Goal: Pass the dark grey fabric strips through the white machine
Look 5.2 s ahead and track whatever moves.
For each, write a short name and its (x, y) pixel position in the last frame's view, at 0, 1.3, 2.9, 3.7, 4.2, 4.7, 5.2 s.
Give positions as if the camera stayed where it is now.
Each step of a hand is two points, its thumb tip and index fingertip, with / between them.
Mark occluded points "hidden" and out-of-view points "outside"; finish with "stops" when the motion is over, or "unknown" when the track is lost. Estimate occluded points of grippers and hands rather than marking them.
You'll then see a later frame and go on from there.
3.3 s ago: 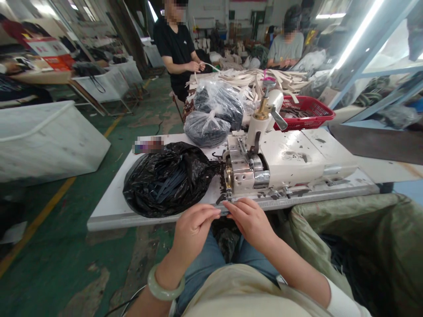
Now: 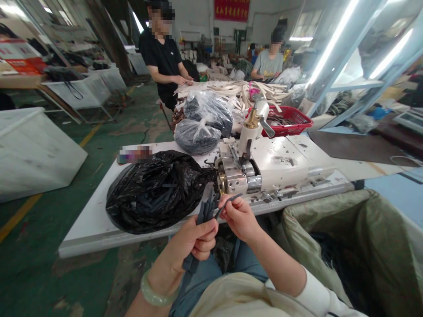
bunch of dark grey fabric strips: (200, 227) (206, 213) (174, 212) (178, 182) (192, 189) (208, 234) (236, 309)
dark grey fabric strip: hidden hidden (185, 197) (188, 170) (202, 176) (217, 211) (260, 267)
left hand: (216, 219)/(214, 230) (218, 206)/(223, 211) (189, 214)/(185, 226) (188, 181)/(181, 191) (203, 188)/(194, 201) (220, 229)/(213, 242) (259, 294)/(251, 296)

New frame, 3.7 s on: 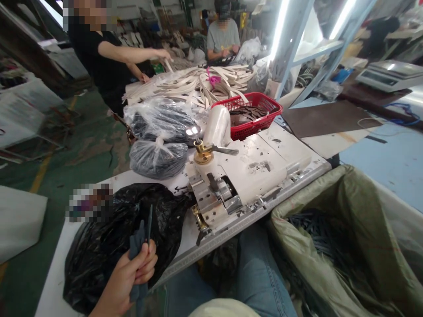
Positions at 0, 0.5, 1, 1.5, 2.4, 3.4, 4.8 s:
bunch of dark grey fabric strips: (137, 251) (160, 252) (191, 305) outside outside outside outside
dark grey fabric strip: (149, 225) (169, 226) (196, 266) outside outside outside (222, 206)
left hand: (151, 244)/(147, 258) (173, 244)/(167, 264) (204, 291)/(200, 307) outside outside outside outside

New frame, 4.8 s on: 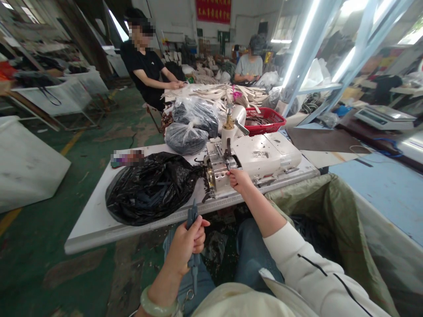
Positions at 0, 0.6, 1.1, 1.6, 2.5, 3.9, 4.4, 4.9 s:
bunch of dark grey fabric strips: (193, 233) (209, 234) (219, 244) (208, 241) (196, 235) (217, 234) (197, 248) (199, 244)
dark grey fabric strip: hidden hidden hidden (232, 220) (228, 191) hidden hidden hidden
left hand: (204, 216)/(207, 224) (220, 218)/(229, 226) (229, 232)/(235, 245) (217, 221)/(222, 235) (208, 215)/(207, 229) (220, 219)/(230, 240) (204, 222)/(215, 236) (216, 230)/(210, 232)
right hand: (228, 168)/(230, 173) (306, 212)/(314, 214) (227, 220)/(234, 235) (247, 213)/(242, 212) (226, 193)/(229, 203) (239, 208)/(229, 210) (232, 203)/(223, 207) (226, 228)/(217, 218)

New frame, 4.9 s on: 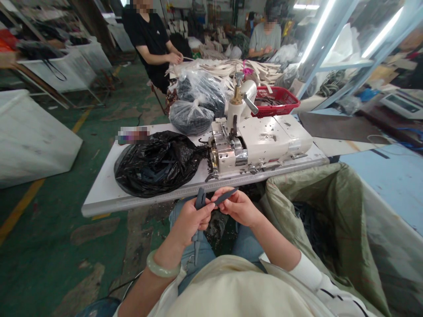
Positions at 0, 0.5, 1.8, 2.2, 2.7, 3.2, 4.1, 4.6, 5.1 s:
bunch of dark grey fabric strips: (199, 216) (195, 215) (196, 214) (210, 215) (201, 219) (197, 214) (184, 216) (210, 214) (196, 228)
dark grey fabric strip: hidden hidden hidden hidden (223, 200) (223, 195) (313, 182) hidden hidden
left hand: (216, 204)/(210, 206) (209, 206)/(211, 212) (194, 190)/(212, 212) (205, 190)/(227, 215) (217, 212)/(211, 218) (213, 214)/(213, 210) (184, 187)/(206, 202) (209, 194)/(226, 217) (211, 198)/(213, 213)
right hand: (226, 202)/(218, 194) (225, 199)/(220, 194) (307, 188)/(323, 190) (213, 195)/(208, 197) (234, 184)/(229, 190) (228, 188)/(222, 191) (306, 177)/(311, 180) (217, 190)/(226, 205) (241, 182)/(234, 186)

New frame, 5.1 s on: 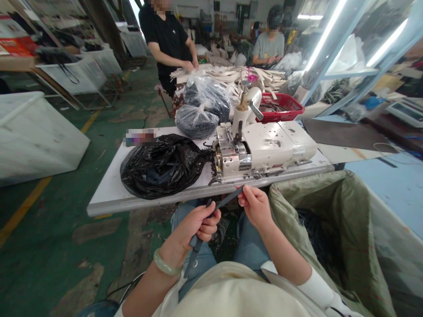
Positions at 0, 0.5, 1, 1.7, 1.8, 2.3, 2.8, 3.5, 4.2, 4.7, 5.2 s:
bunch of dark grey fabric strips: (200, 232) (201, 217) (186, 220) (211, 213) (213, 219) (203, 226) (199, 213) (192, 225) (211, 224) hidden hidden
dark grey fabric strip: (229, 198) (220, 202) (238, 154) hidden hidden hidden hidden hidden hidden hidden hidden
dark grey fabric strip: hidden hidden hidden hidden hidden (225, 199) (238, 160) hidden hidden hidden hidden
dark grey fabric strip: hidden hidden hidden hidden hidden hidden hidden hidden hidden (222, 205) (234, 162)
left hand: (216, 202)/(218, 217) (219, 203)/(213, 209) (200, 201)/(196, 211) (206, 187)/(228, 211) (213, 190)/(226, 213) (218, 208)/(220, 218) (211, 209)/(208, 218) (201, 196)/(208, 214) (212, 194)/(228, 220) (218, 210)/(215, 219) (206, 206)/(202, 215)
right hand: (246, 187)/(239, 191) (225, 199)/(227, 210) (236, 152)/(238, 158) (258, 192)/(249, 189) (224, 203)/(218, 208) (229, 198)/(222, 196) (237, 160)/(238, 168) (295, 175)/(289, 180) (221, 198)/(215, 204) (228, 198)/(222, 198) (232, 162)/(232, 168)

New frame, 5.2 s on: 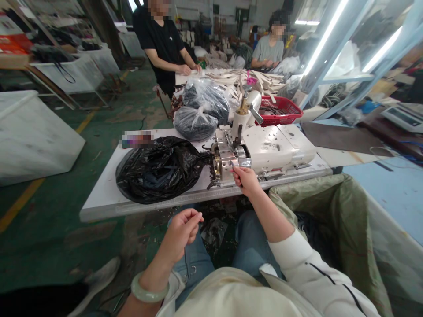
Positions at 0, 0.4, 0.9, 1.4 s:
dark grey fabric strip: (233, 166) (236, 156) hidden hidden
dark grey fabric strip: hidden hidden (203, 236) (209, 220)
left hand: (204, 214)/(201, 222) (198, 213)/(193, 222) (176, 191)/(203, 195) (203, 213)/(206, 215)
right hand: (232, 166)/(232, 172) (237, 155)/(238, 159) (287, 198)/(293, 197) (218, 223)/(212, 225)

